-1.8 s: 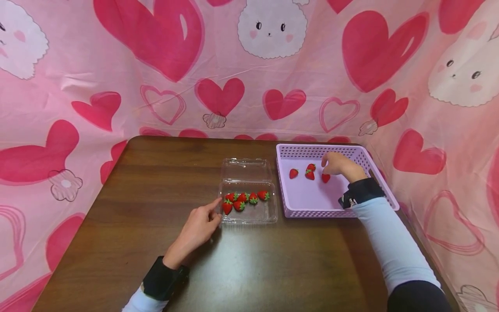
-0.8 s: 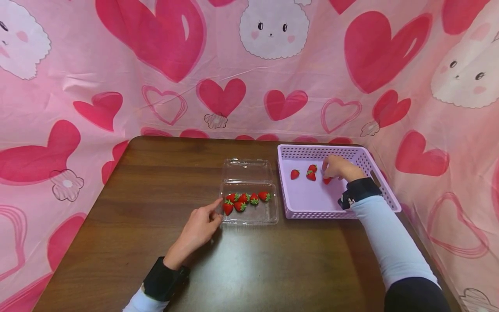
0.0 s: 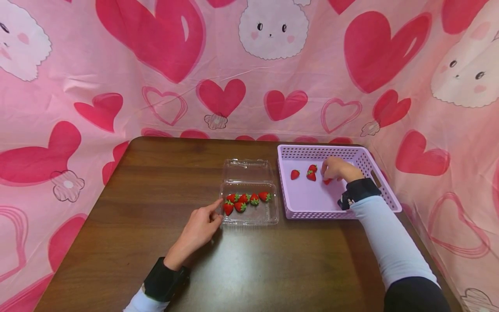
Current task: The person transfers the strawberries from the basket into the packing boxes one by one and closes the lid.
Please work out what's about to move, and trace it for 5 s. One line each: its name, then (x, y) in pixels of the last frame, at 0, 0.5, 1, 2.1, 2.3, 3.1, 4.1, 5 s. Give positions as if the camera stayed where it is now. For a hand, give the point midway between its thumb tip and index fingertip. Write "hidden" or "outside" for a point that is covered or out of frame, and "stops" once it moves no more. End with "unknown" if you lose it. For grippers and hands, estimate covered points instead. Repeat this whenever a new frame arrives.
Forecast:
red strawberry: (327, 179) (328, 180) (326, 176) (316, 172) (313, 171) (305, 170) (290, 174) (271, 189)
right hand: (324, 178) (325, 176) (323, 172) (314, 171) (312, 170) (303, 171) (287, 176) (266, 190)

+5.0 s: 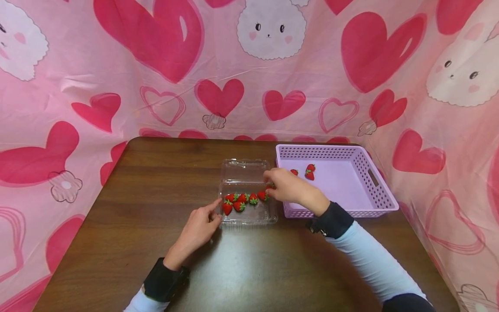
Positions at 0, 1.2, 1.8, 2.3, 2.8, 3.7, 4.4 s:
red strawberry: (270, 188) (254, 200) (251, 203) (250, 204) stops
right hand: (264, 189) (251, 204) (248, 207) (247, 209) (248, 209) (248, 208) (252, 199)

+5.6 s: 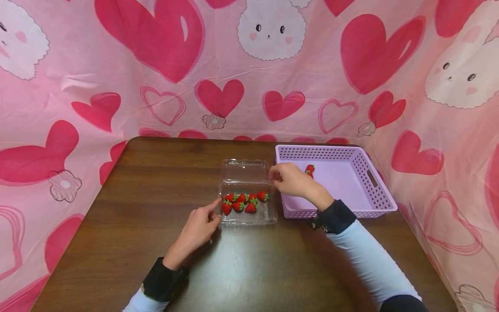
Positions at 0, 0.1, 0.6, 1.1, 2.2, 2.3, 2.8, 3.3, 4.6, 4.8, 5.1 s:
right hand: (273, 183) (274, 182) (281, 178) (288, 175) (298, 175) (299, 174) (304, 171) (306, 171) stops

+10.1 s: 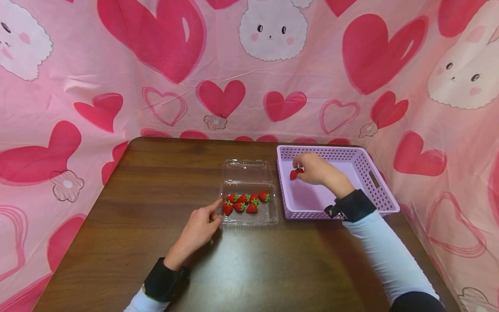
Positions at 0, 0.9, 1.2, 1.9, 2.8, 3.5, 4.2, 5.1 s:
red strawberry: (299, 171) (290, 174) (287, 177) (280, 183) (266, 194) (261, 203) stops
right hand: (297, 174) (288, 176) (284, 178) (276, 185) (264, 194) (257, 205) (257, 208) (263, 189)

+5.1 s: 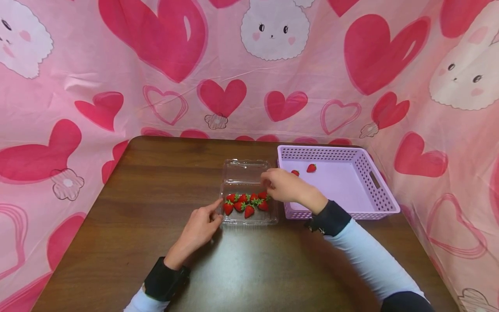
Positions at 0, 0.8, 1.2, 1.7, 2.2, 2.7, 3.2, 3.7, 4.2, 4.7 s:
right hand: (263, 189) (280, 178) (287, 175) (292, 172) (294, 170) (295, 169) (296, 169) (297, 169) (296, 170) (293, 173)

